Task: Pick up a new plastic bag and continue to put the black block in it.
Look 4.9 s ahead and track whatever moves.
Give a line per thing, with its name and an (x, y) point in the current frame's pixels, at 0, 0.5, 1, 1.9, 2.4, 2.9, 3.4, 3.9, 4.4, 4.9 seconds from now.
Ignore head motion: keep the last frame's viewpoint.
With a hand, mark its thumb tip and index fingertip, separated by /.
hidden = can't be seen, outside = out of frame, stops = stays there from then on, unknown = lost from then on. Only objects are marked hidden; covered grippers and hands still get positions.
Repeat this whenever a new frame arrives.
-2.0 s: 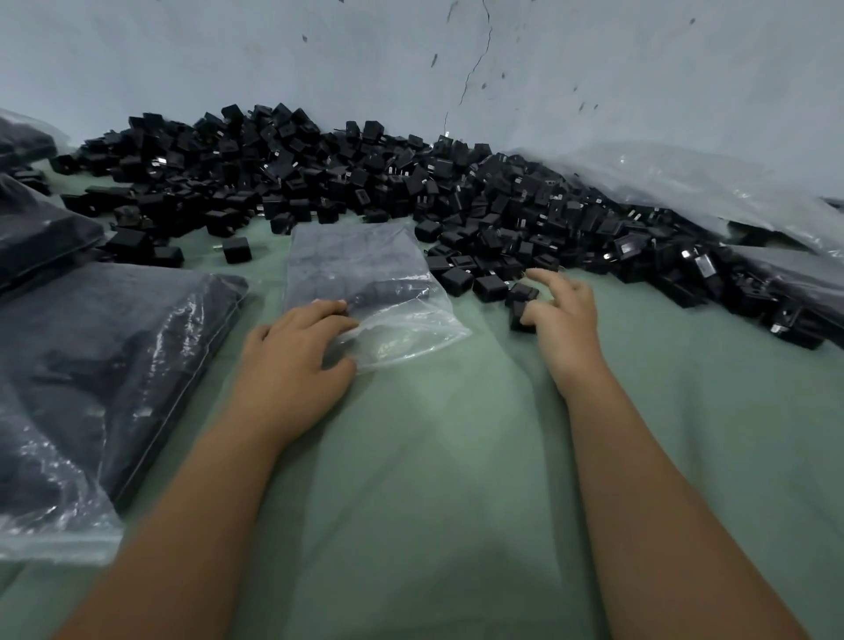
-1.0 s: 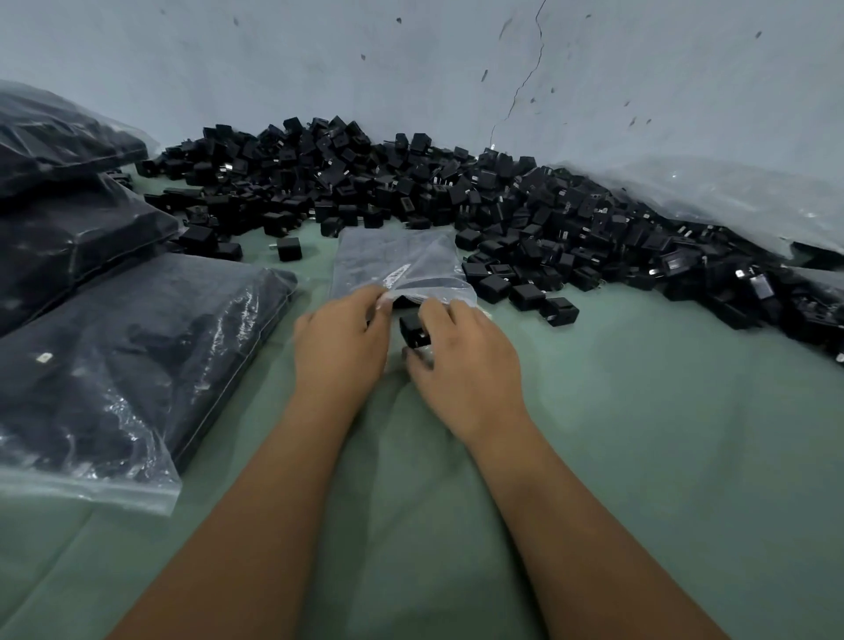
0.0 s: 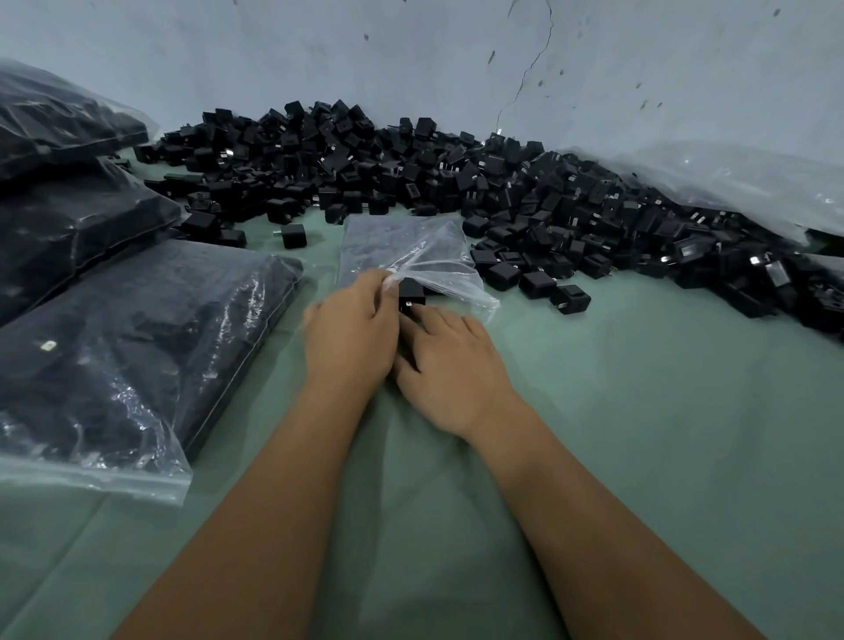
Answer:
black charger block: (570, 300) (561, 308) (553, 316) (442, 333) (438, 319) (440, 309) hidden hidden hidden hidden
black charger block: (537, 284) (537, 284) (537, 284) (537, 284) (537, 284) (537, 284) (537, 284) (537, 284) (533, 289) (445, 330)
left hand: (387, 278)/(397, 289) (413, 320)/(432, 295) (426, 310)/(441, 292) (415, 292)/(429, 299) (411, 292)/(422, 302) (413, 288)/(430, 298) (425, 306)/(438, 293) (427, 323)/(447, 309) (435, 310)/(445, 302) (427, 298)/(439, 304)
right hand: (389, 345)/(390, 308) (531, 285)/(519, 275) (546, 318)/(533, 314) (448, 309)/(463, 317) (415, 355)/(425, 348) (410, 336)/(421, 310) (420, 345)/(422, 316) (531, 306)/(530, 254) (531, 295)/(542, 286) (445, 343)/(458, 328)

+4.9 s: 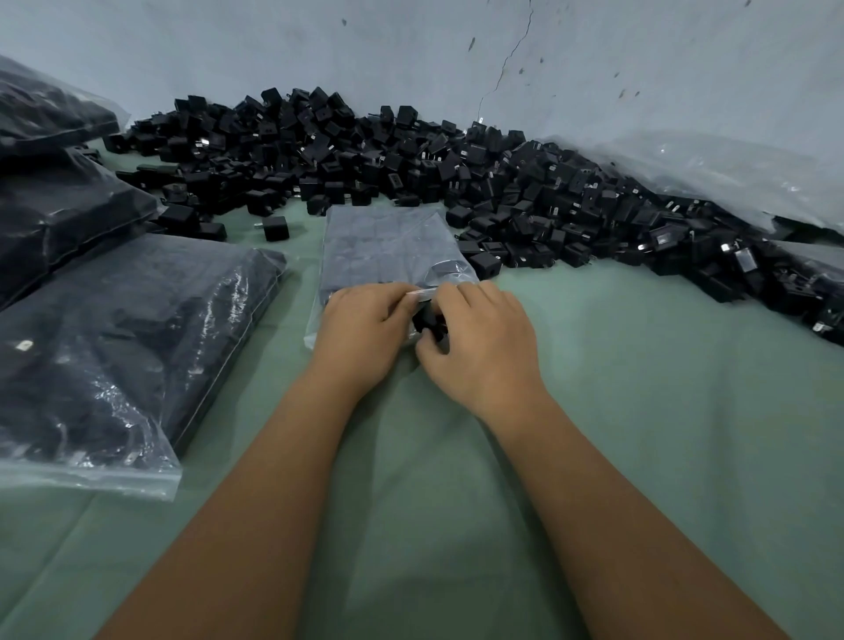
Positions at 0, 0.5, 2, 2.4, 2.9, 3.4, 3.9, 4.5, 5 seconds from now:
black charger block: (484, 264) (484, 264) (484, 264) (484, 264) (484, 264) (484, 264) (495, 264) (483, 270) (505, 261)
left hand: (412, 289)/(424, 295) (408, 326)/(438, 304) (439, 299)/(438, 308) (366, 289)/(366, 302) (377, 287)/(378, 280) (371, 290)/(379, 292) (381, 299)/(387, 297) (385, 303)/(397, 306) (386, 317)/(390, 303)
right hand: (430, 333)/(443, 319) (454, 307)/(485, 285) (479, 307)/(462, 285) (464, 315)/(446, 300) (471, 301)/(465, 263) (434, 288)/(426, 255) (492, 267)/(492, 246) (478, 279)/(485, 251) (489, 263)/(510, 244)

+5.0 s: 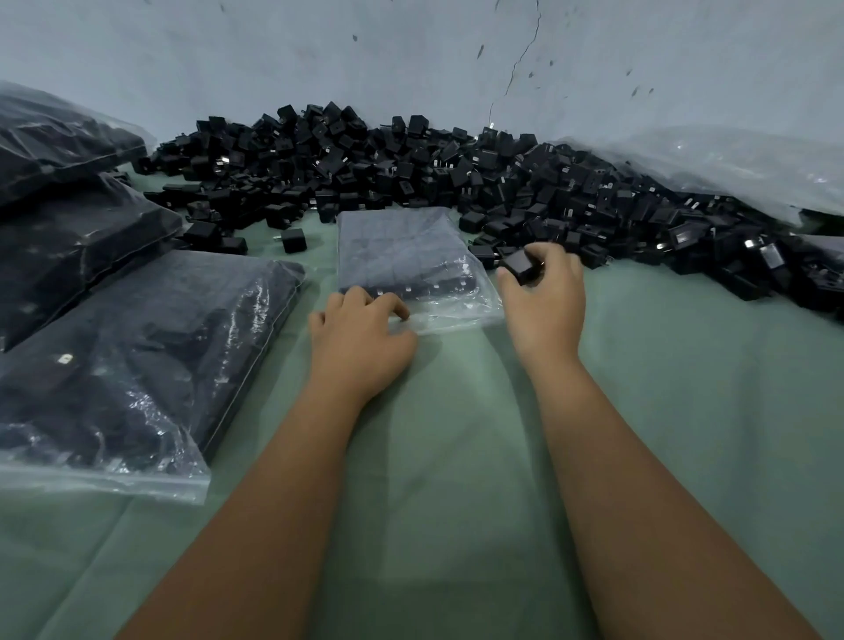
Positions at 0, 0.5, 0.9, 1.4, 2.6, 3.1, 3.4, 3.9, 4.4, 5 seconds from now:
black charger block: (520, 265) (406, 309) (396, 317) (360, 325) hidden hidden hidden hidden hidden hidden
black charger block: hidden hidden hidden hidden (535, 255) (533, 263) (534, 258) (536, 263) (395, 318) (396, 322)
left hand: (402, 324)/(406, 311) (383, 298)/(392, 299) (354, 277)/(364, 267) (319, 318)/(320, 295) (374, 323)/(366, 300) (369, 320)/(367, 301) (371, 321)/(369, 300) (377, 316)/(369, 299) (363, 294)/(354, 277) (354, 291)/(360, 292)
right hand: (504, 268)/(524, 248) (389, 321)/(401, 295) (392, 329)/(396, 296) (380, 347)/(370, 329) (533, 263)/(534, 225) (512, 274)/(531, 253) (525, 265)/(541, 239) (531, 273)/(543, 253) (388, 320)/(376, 311) (370, 324)/(409, 317)

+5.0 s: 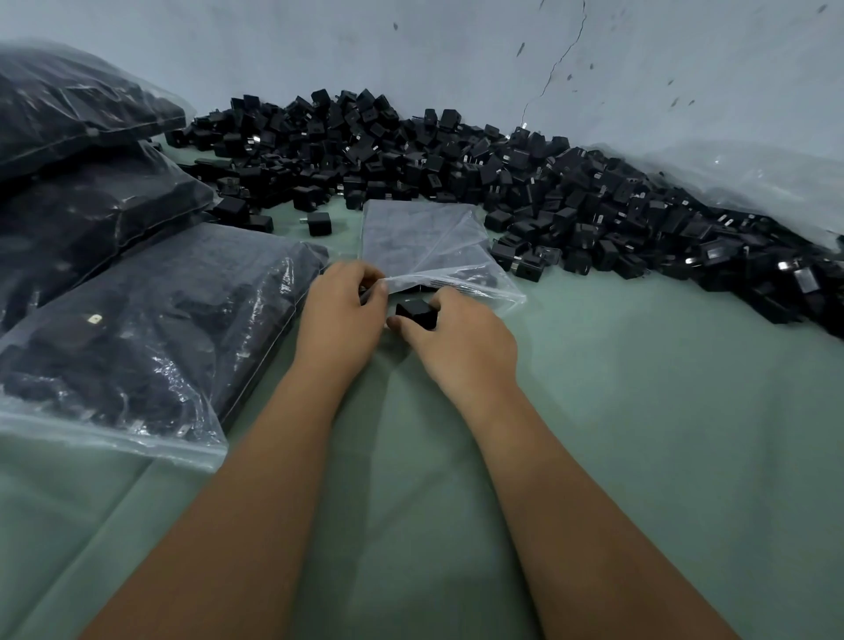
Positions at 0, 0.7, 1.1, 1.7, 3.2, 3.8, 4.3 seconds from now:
black charger block: (417, 313) (405, 287) (404, 290) (403, 292) hidden hidden hidden
black charger block: (527, 268) (527, 268) (527, 268) (527, 268) (533, 281) (445, 313) (437, 325)
left hand: (378, 278)/(383, 279) (371, 266)/(383, 263) (371, 268)/(381, 267) (375, 277)/(388, 280) (424, 306)/(428, 282) (417, 279)/(428, 276) (412, 267)/(421, 261)
right hand: (392, 312)/(430, 309) (412, 325)/(398, 312) (403, 325)/(398, 309) (387, 336)/(378, 302) (497, 262)/(532, 259) (444, 292)/(455, 296) (427, 336)/(453, 312)

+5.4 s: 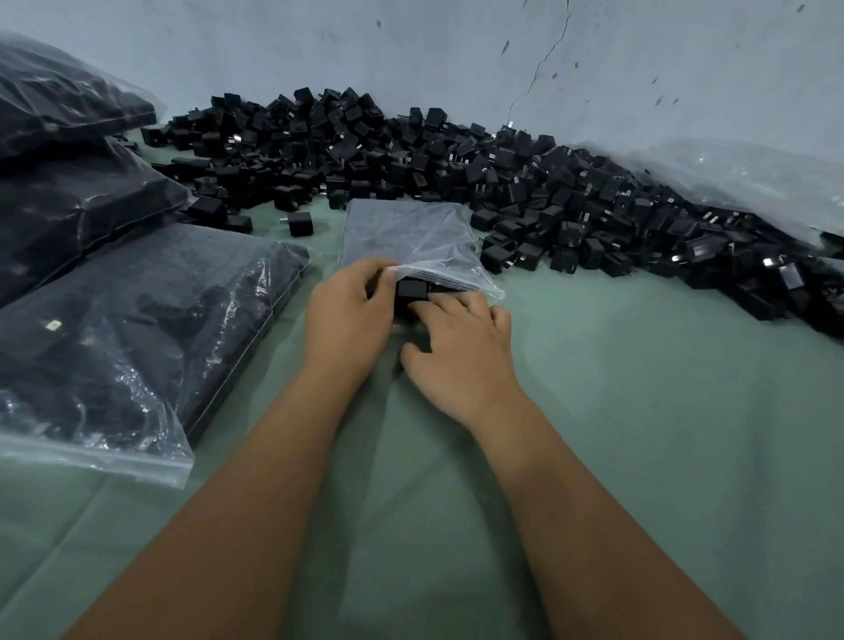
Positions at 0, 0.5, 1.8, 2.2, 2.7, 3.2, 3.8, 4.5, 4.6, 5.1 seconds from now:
black charger block: (496, 259) (496, 259) (520, 297) (537, 294) (446, 314) (441, 308) (442, 293) hidden hidden hidden
handful of black charger blocks: hidden hidden hidden hidden hidden hidden hidden hidden (573, 216) (540, 246)
left hand: (387, 265)/(403, 267) (410, 308)/(429, 294) (408, 312)/(427, 303) (424, 306)/(432, 299) (415, 274)/(423, 268) (411, 267)/(423, 267) (416, 272)/(428, 275) (440, 307)/(455, 296) (441, 311)/(457, 299) (437, 318)/(453, 301)
right hand: (405, 337)/(407, 305) (531, 273)/(509, 258) (502, 299)/(511, 278) (527, 307)/(548, 261) (442, 322)/(438, 301) (442, 315)/(458, 296) (452, 296)/(465, 293) (570, 232)/(579, 216) (566, 207)/(577, 190) (499, 237)/(493, 236)

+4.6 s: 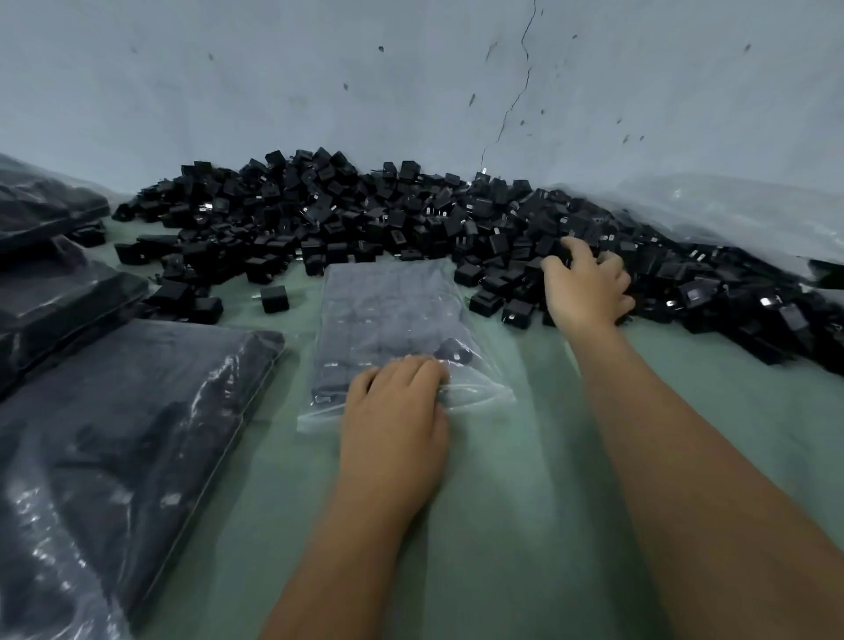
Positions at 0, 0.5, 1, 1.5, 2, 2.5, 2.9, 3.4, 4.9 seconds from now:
clear zip bag of black blocks: (393, 339) (394, 336) (396, 340) (398, 338) (396, 339) (392, 339) (395, 342) (397, 339) (420, 368)
black charger block: hidden (489, 324) (489, 324) (521, 370) (490, 368) (458, 381) (462, 379) (464, 379) hidden
handful of black charger blocks: (561, 271) (530, 302) (574, 341) (592, 360) stops
left hand: (432, 397)/(448, 382) (428, 403)/(444, 382) (422, 392)/(440, 374) (435, 385)/(443, 369) (441, 360)/(448, 354) (434, 374)/(444, 363) (435, 376)/(446, 361) (441, 376)/(451, 369) (489, 390)/(484, 393)
right hand: (552, 263)/(561, 243) (486, 295)/(479, 292) (554, 334)/(550, 310) (524, 376)/(534, 351) (496, 396)/(475, 368) (460, 413)/(468, 411) (456, 402)/(468, 360) (456, 391)/(482, 370) (576, 362)/(556, 348)

